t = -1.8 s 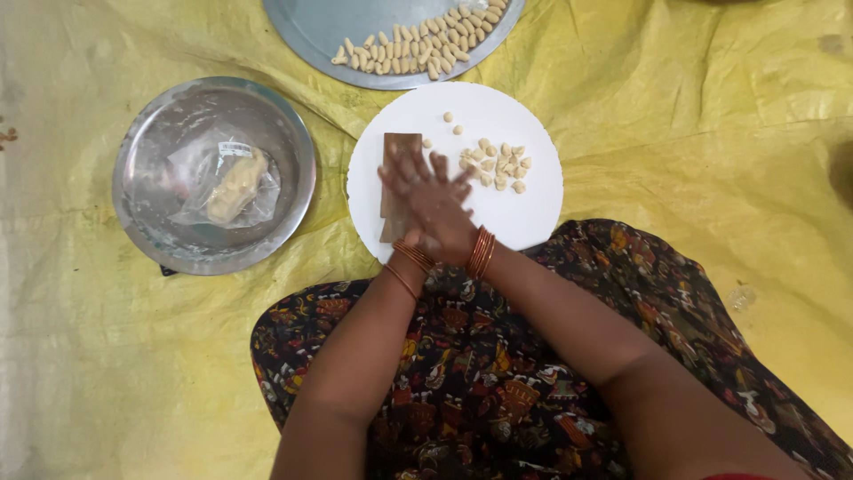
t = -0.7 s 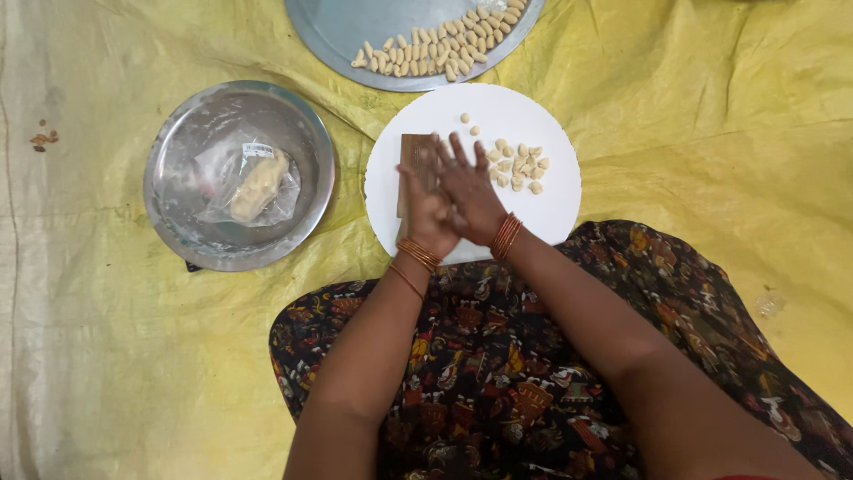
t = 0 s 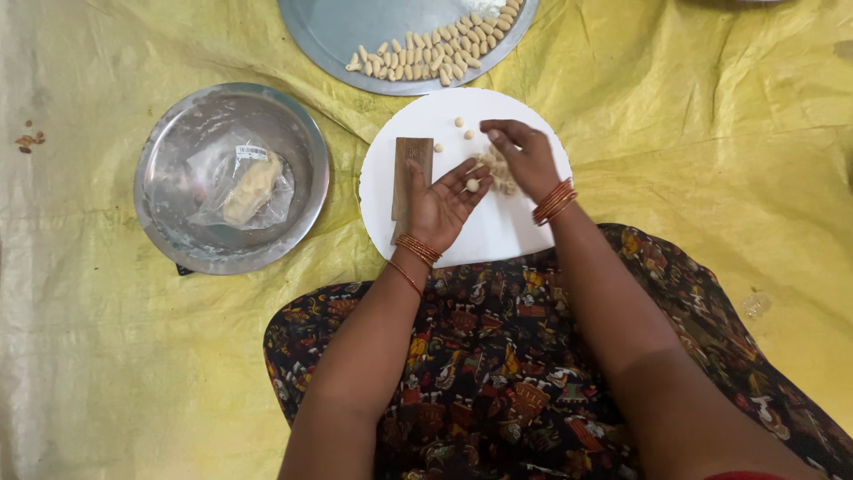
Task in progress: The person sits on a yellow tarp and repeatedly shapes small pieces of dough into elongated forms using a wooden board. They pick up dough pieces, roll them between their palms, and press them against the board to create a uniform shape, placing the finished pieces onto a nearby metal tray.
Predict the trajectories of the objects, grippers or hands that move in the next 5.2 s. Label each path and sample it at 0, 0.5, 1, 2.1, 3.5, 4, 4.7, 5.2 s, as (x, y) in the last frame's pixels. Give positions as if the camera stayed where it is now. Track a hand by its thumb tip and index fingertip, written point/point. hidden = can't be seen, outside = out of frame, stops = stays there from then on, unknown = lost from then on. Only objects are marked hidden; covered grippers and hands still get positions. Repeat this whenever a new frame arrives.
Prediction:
small dough ball: (472, 185) (460, 181) hidden (456, 138) stops
left hand: (404, 160)/(474, 163) (410, 157)/(463, 164) (462, 182)/(470, 183) (421, 161)/(446, 161) (413, 173)/(463, 157) (406, 176)/(457, 154) (405, 176)/(438, 143) (398, 170)/(443, 143)
right hand: (492, 136)/(484, 125) (466, 189)/(466, 174) (469, 198)/(467, 184) (453, 204)/(449, 194) (437, 199)/(448, 138) (424, 206)/(428, 142) (425, 254)/(404, 182) (422, 252)/(403, 183)

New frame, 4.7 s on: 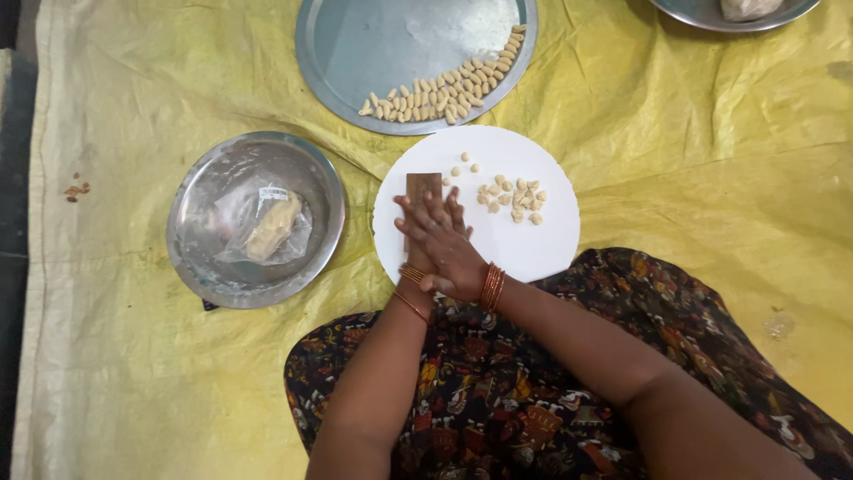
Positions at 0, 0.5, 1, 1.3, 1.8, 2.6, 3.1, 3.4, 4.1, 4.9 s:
small dough ball: hidden hidden hidden hidden (466, 221) (454, 181) stops
left hand: (403, 207)/(434, 175) (396, 202)/(439, 174) (423, 199)/(461, 181) (416, 190)/(473, 199) (426, 193)/(455, 209) (431, 195)/(443, 197) (391, 188)/(429, 169) (396, 206)/(428, 173) (381, 206)/(433, 176) (405, 216)/(440, 181)
right hand: (424, 279)/(402, 212) (421, 277)/(401, 213) (430, 247)/(415, 211) (459, 199)/(448, 179) (470, 232)/(467, 220) (488, 217)/(481, 213) (431, 222)/(429, 202) (413, 274)/(385, 210) (408, 262)/(399, 201) (420, 201)/(444, 168)

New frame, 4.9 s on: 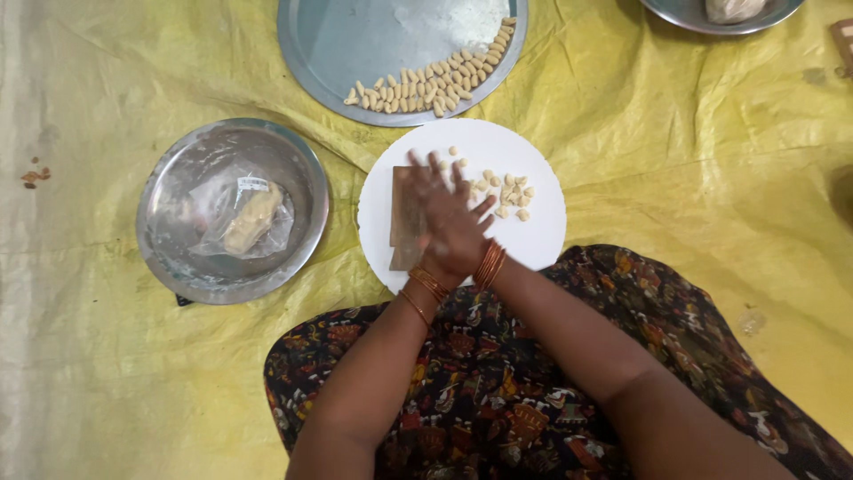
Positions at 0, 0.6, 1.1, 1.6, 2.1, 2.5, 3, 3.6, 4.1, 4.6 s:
left hand: (405, 211)/(440, 176) (398, 201)/(436, 172) (430, 196)/(461, 187) (409, 183)/(425, 188) (415, 186)/(430, 184) (409, 183)/(437, 176) (379, 196)/(426, 166) (399, 197)/(452, 175) (429, 212)/(460, 182) (410, 203)/(457, 181)
right hand: (420, 196)/(446, 163) (417, 251)/(397, 193) (440, 209)/(429, 175) (487, 204)/(473, 188) (480, 216)/(478, 211) (442, 210)/(440, 204) (404, 261)/(389, 198) (417, 226)/(416, 171) (425, 230)/(425, 176) (437, 234)/(432, 181)

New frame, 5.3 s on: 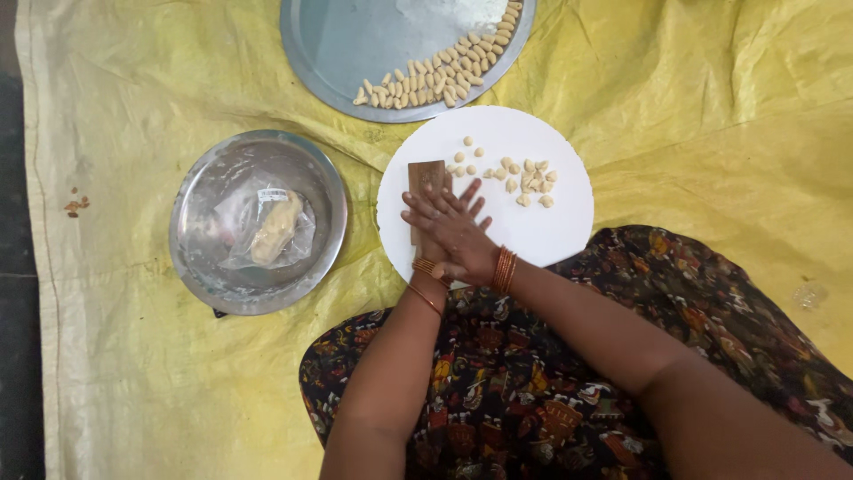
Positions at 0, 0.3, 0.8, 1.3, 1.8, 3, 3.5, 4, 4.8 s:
small dough ball: hidden hidden (468, 203) (448, 185) stops
left hand: (413, 195)/(451, 169) (427, 187)/(481, 184) (425, 185)/(459, 195) (419, 188)/(439, 190) (407, 185)/(441, 176) (388, 199)/(443, 166) (383, 205)/(436, 171) (406, 205)/(456, 176) (275, 284)/(275, 268)
right hand: (426, 247)/(408, 195) (461, 182)/(459, 154) (476, 212)/(468, 200) (487, 196)/(481, 177) (456, 224)/(443, 213) (413, 246)/(406, 184) (419, 238)/(415, 180) (422, 227)/(416, 172) (499, 188)/(497, 180)

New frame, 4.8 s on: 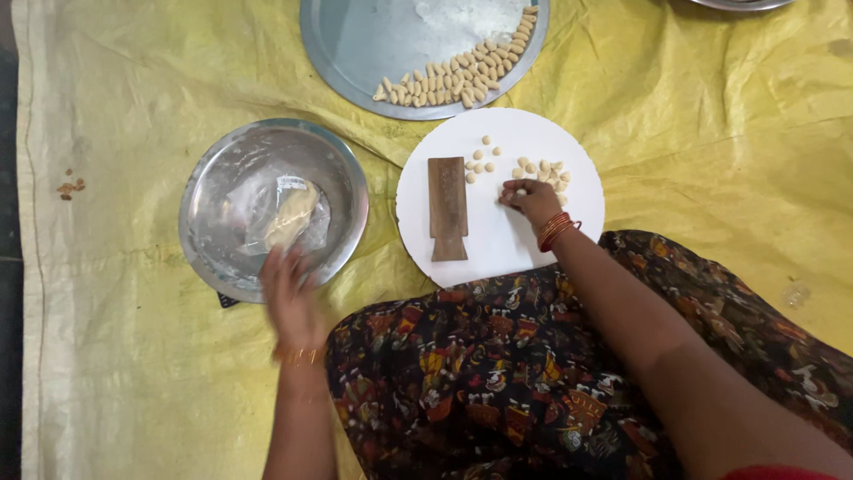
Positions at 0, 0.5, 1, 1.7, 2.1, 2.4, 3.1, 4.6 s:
left hand: (285, 274)/(283, 259) (325, 430)/(293, 441) (353, 458)/(317, 468) (276, 437)/(240, 452) (312, 251)/(255, 232) (486, 154)/(453, 127) (409, 184)/(435, 162) (410, 215)/(459, 177)
right hand: (506, 193)/(503, 186) (488, 155)/(483, 153) (457, 135)/(453, 128) (510, 169)/(505, 164) (503, 182)/(495, 176) (503, 212)/(497, 196) (481, 228)/(464, 222) (462, 264)/(434, 204)

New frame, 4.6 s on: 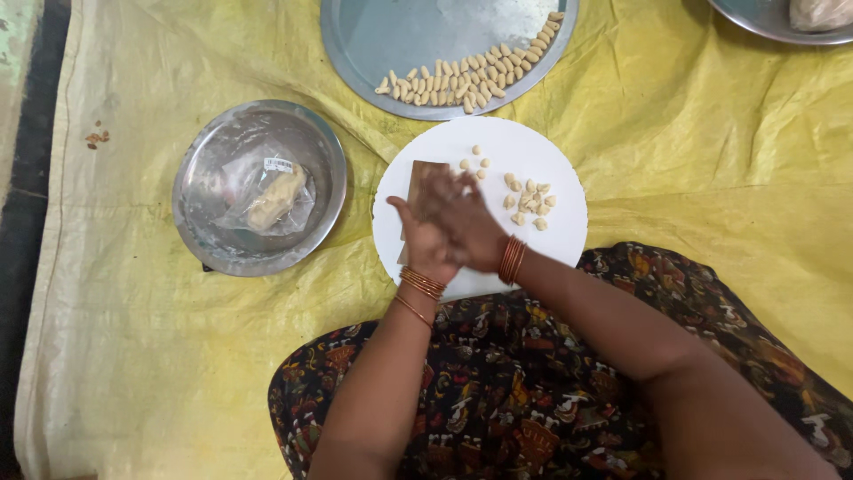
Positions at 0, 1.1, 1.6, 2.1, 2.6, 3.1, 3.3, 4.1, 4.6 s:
small dough ball: hidden hidden hidden (458, 206) (461, 201) (459, 181) hidden hidden hidden
left hand: (389, 201)/(447, 172) (412, 202)/(444, 173) (401, 201)/(453, 189) (403, 186)/(460, 191) (410, 195)/(435, 199) (401, 190)/(433, 188) (396, 188)/(433, 180) (394, 203)/(443, 175) (396, 198)/(456, 171)
right hand: (419, 258)/(407, 195) (424, 268)/(396, 209) (420, 253)/(403, 215) (475, 183)/(466, 178) (461, 209)/(461, 194) (492, 197)/(495, 184) (451, 227)/(446, 220) (418, 262)/(410, 195) (422, 251)/(415, 185)

